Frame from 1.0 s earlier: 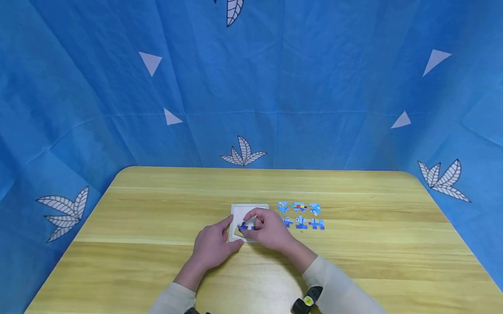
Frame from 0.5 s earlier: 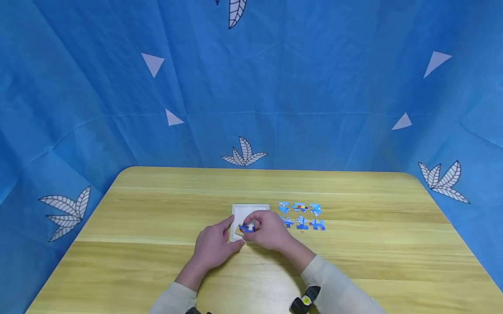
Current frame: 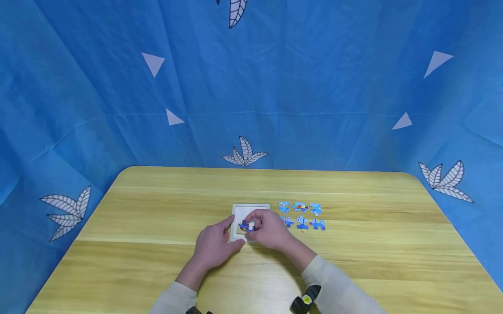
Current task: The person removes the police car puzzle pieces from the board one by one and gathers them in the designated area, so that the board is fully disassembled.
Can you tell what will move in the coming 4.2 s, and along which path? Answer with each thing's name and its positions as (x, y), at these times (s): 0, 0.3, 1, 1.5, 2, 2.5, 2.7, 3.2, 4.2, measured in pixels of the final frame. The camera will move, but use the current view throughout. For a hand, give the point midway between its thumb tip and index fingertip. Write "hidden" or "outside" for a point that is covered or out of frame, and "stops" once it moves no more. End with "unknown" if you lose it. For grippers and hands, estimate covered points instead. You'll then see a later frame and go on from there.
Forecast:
puzzle corner piece with blue car body: (243, 229) (243, 227) (255, 229) (278, 234) (286, 238) (285, 240) (286, 240) (286, 240) hidden
right hand: (247, 228) (247, 228) (259, 230) (282, 235) (290, 240) (290, 243) (290, 242) (289, 241) (261, 227)

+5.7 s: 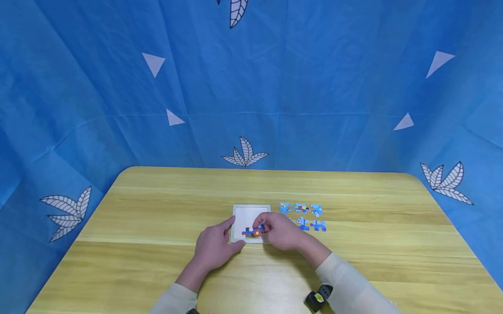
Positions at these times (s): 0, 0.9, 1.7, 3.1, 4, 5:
blue puzzle edge piece with red wheel: (251, 233) (251, 232) (253, 232) (266, 233) (302, 241) (306, 245)
right hand: (261, 232) (261, 231) (264, 230) (270, 233) (305, 240) (309, 244)

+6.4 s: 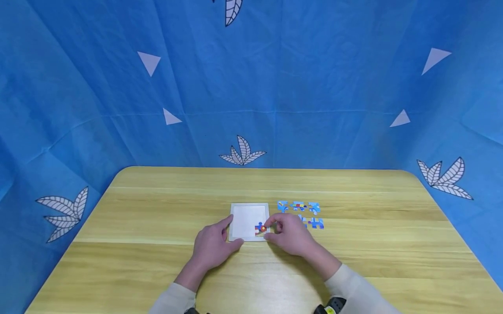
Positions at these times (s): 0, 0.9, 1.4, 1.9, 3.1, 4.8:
blue puzzle corner piece with red wheel: (260, 229) (258, 226) (257, 225) (258, 225) (256, 226) (311, 234)
right hand: (266, 231) (262, 229) (262, 228) (262, 227) (260, 228) (314, 237)

